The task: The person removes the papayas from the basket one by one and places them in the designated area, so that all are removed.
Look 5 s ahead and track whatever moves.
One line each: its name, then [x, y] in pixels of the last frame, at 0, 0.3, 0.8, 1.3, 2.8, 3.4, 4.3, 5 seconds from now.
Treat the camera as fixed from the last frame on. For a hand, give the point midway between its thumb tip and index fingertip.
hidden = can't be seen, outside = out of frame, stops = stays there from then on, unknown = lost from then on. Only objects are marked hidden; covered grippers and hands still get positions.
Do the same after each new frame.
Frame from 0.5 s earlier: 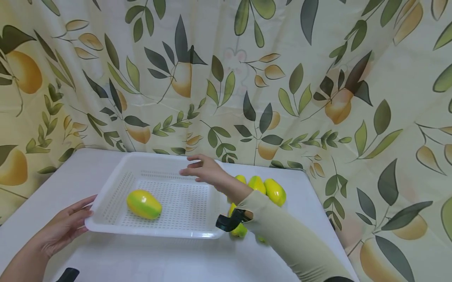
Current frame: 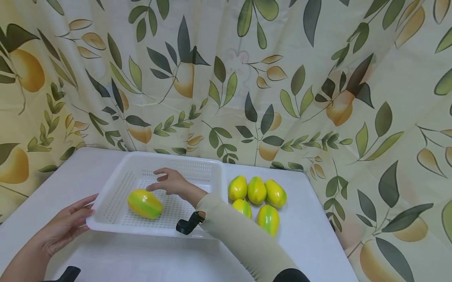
yellow-green papaya: [145, 204] [145, 204] [145, 204] [145, 204] [153, 197] [158, 192] [183, 196] [198, 200]
right hand: [158, 181] [155, 190] [154, 196] [154, 199] [166, 190] [172, 184] [196, 190] [211, 193]

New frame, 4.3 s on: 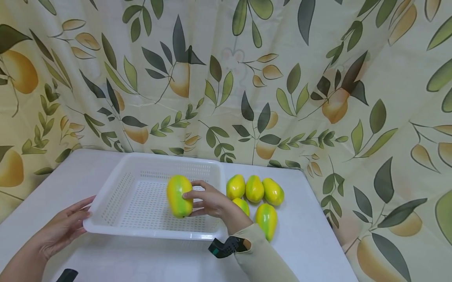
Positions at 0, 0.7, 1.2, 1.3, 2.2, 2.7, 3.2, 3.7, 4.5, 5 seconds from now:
yellow-green papaya: [180, 196] [196, 199] [204, 200] [207, 200] [242, 202] [265, 205] [279, 209] [285, 213] [289, 221] [285, 223]
right hand: [193, 190] [209, 192] [217, 191] [219, 192] [256, 194] [279, 198] [292, 203] [300, 208] [303, 215] [298, 217]

